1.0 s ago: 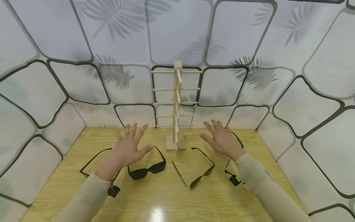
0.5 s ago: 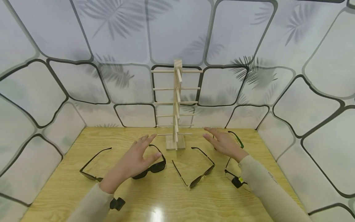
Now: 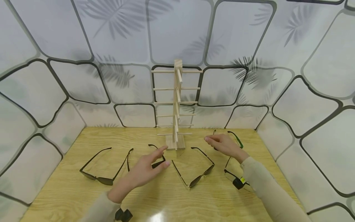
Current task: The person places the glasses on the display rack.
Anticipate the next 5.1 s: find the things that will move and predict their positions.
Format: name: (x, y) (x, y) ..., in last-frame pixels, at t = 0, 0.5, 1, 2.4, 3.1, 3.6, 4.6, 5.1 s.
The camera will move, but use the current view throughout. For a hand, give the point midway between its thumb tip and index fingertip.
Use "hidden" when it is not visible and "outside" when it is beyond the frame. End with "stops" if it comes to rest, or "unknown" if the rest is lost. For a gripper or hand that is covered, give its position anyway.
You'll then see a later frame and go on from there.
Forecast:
metal-framed aviator sunglasses: (202, 176) (202, 176) (202, 176) (200, 172) (192, 164) (187, 158) (179, 146) (178, 142)
left hand: (168, 154) (173, 163) (182, 175) (186, 175) (176, 164) (170, 156) (163, 142) (162, 138)
right hand: (206, 138) (206, 147) (206, 153) (208, 155) (204, 150) (201, 145) (195, 136) (193, 133)

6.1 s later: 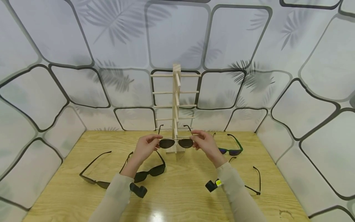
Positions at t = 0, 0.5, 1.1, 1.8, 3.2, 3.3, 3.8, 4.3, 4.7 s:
left hand: (161, 138) (161, 138) (160, 137) (143, 146) (130, 168) (130, 168) (132, 169) (132, 169) (130, 167)
right hand: (191, 134) (191, 134) (191, 134) (194, 139) (163, 162) stops

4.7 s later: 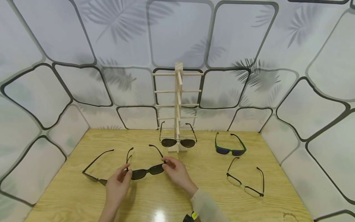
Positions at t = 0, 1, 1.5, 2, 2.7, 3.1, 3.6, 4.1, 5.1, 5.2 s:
thick-framed black sunglasses: (148, 171) (145, 159) (156, 151) (169, 146) (178, 142) (180, 138) (180, 135) (178, 132) stops
left hand: (131, 166) (126, 152) (137, 145) (151, 139) (160, 134) (163, 131) (163, 127) (161, 124) stops
right hand: (162, 161) (163, 151) (176, 144) (188, 140) (197, 136) (199, 133) (198, 129) (196, 127) stops

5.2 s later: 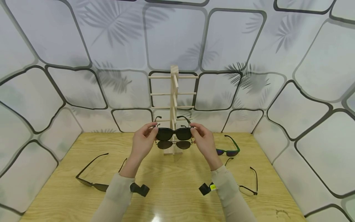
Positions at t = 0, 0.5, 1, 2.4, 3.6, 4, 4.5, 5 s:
left hand: (158, 126) (157, 125) (157, 126) (140, 142) (90, 156) (79, 160) (82, 164) (85, 167)
right hand: (190, 126) (190, 126) (190, 126) (186, 143) (143, 167) (135, 173) (124, 177) (116, 181)

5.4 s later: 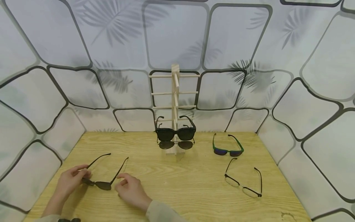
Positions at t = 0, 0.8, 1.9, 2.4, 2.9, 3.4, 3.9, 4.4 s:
thin-framed dark sunglasses: (95, 183) (96, 183) (106, 172) (113, 164) (123, 156) (134, 149) (147, 144) (158, 140)
left hand: (87, 167) (87, 167) (91, 157) (96, 150) (104, 142) (116, 134) (129, 128) (140, 125)
right hand: (116, 181) (112, 181) (124, 162) (132, 152) (143, 144) (156, 137) (170, 131) (182, 128)

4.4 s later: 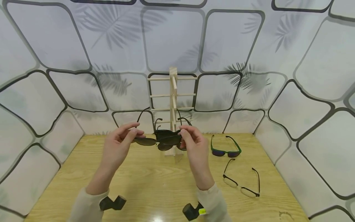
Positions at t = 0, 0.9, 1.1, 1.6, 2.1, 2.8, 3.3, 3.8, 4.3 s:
thin-framed dark sunglasses: (157, 141) (172, 132) (172, 131) (173, 126) (174, 122) stops
left hand: (139, 127) (152, 121) (154, 120) (156, 117) (157, 115) stops
right hand: (180, 129) (192, 122) (193, 120) (194, 117) (193, 114) stops

